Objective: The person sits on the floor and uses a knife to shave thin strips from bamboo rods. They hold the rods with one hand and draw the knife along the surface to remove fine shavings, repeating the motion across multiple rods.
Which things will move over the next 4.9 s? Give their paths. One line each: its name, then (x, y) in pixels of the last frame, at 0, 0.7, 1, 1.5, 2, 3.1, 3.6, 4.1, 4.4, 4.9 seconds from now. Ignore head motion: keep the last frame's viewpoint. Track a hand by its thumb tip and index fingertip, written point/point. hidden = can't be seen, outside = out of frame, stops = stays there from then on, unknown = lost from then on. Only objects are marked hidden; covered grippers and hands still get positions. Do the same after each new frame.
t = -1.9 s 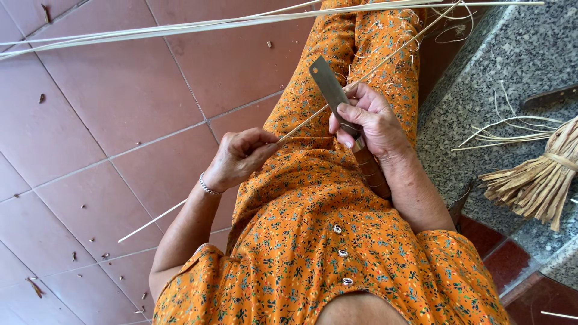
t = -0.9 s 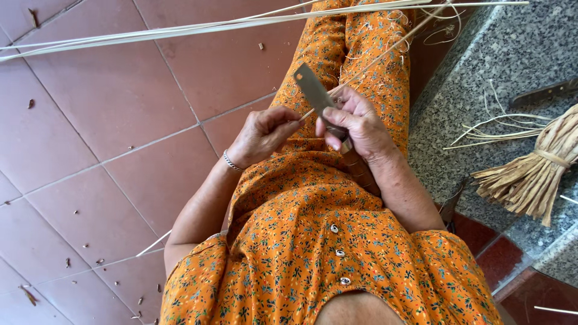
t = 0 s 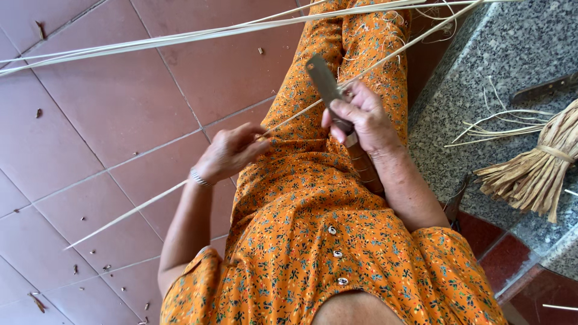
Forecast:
flat-bladed knife with wooden handle: (346, 126) (353, 124) (361, 121) (365, 121) (350, 128) (342, 131) (399, 111) (345, 143) (366, 131) (344, 145)
thin pale bamboo strip: (275, 127) (298, 122) (286, 130) (257, 137) (298, 120) (272, 133) (259, 132) (306, 114) (310, 120) (311, 122)
left hand: (266, 143)/(267, 137) (281, 139)/(283, 139) (257, 153)/(262, 153) (241, 149)/(243, 146) (299, 125)/(296, 123) (302, 122)/(299, 115) (264, 132)/(262, 131) (317, 114)/(321, 107) (305, 127)/(306, 124) (313, 130)/(315, 129)
right hand: (335, 103)/(337, 96) (340, 102)/(340, 95) (353, 97)/(354, 89) (358, 94)/(361, 87) (342, 103)/(343, 95) (334, 108)/(336, 100) (407, 76)/(408, 65) (339, 124)/(335, 101) (359, 109)/(359, 94) (335, 125)/(332, 116)

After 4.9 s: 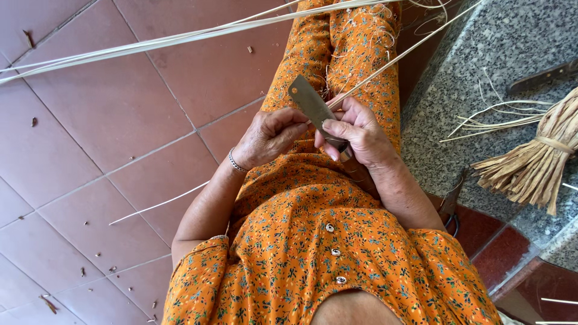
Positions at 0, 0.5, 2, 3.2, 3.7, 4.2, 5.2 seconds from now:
flat-bladed knife with wooden handle: (337, 141) (345, 135) (373, 116) (398, 106) (381, 106) (404, 119) (421, 122)
thin pale bamboo strip: (303, 119) (298, 134) (265, 145) hidden outside hidden hidden
thin pale bamboo strip: (238, 29) (238, 29) (238, 29) (238, 29) (238, 29) (238, 29) (183, 39)
left hand: (305, 128)/(308, 126) (291, 143)/(292, 142) (265, 146)/(267, 139) outside outside unknown
right hand: (327, 121)/(324, 112) (335, 114)/(334, 105) (372, 89)/(373, 80) (408, 77)/(398, 53) (382, 93)/(368, 56) (419, 97)/(396, 58) (424, 94)/(420, 73)

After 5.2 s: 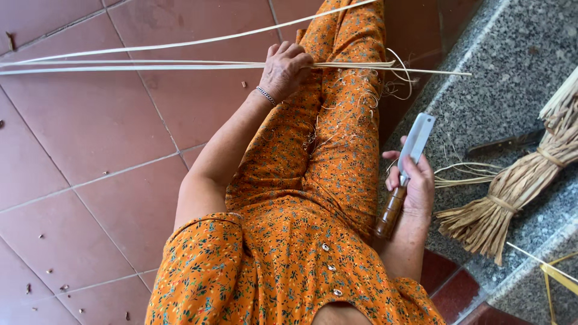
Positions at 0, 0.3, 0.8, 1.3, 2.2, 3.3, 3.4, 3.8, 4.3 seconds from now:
flat-bladed knife with wooden handle: (404, 176) (404, 181) (404, 177) (395, 167) (395, 145) (365, 155) (358, 159) (360, 156) (377, 146)
thin pale bamboo strip: (226, 67) (236, 65) (223, 83) (236, 128) (253, 149) (273, 151) (269, 152) (263, 150) (256, 146)
left hand: (312, 64)/(311, 58) (312, 56)/(311, 56) (316, 80)/(310, 82) (306, 112)/(304, 112) (287, 146)/(292, 146) (302, 148)/(309, 148) (299, 147)/(306, 148) (284, 149)/(291, 149) (262, 148)/(270, 148)
right hand: (409, 153)/(406, 137) (415, 158)/(413, 145) (419, 156)/(408, 146) (407, 150)/(394, 130) (400, 137)/(402, 106) (362, 145)/(362, 132) (358, 147)/(359, 133) (361, 143)/(362, 132) (380, 135)/(386, 124)

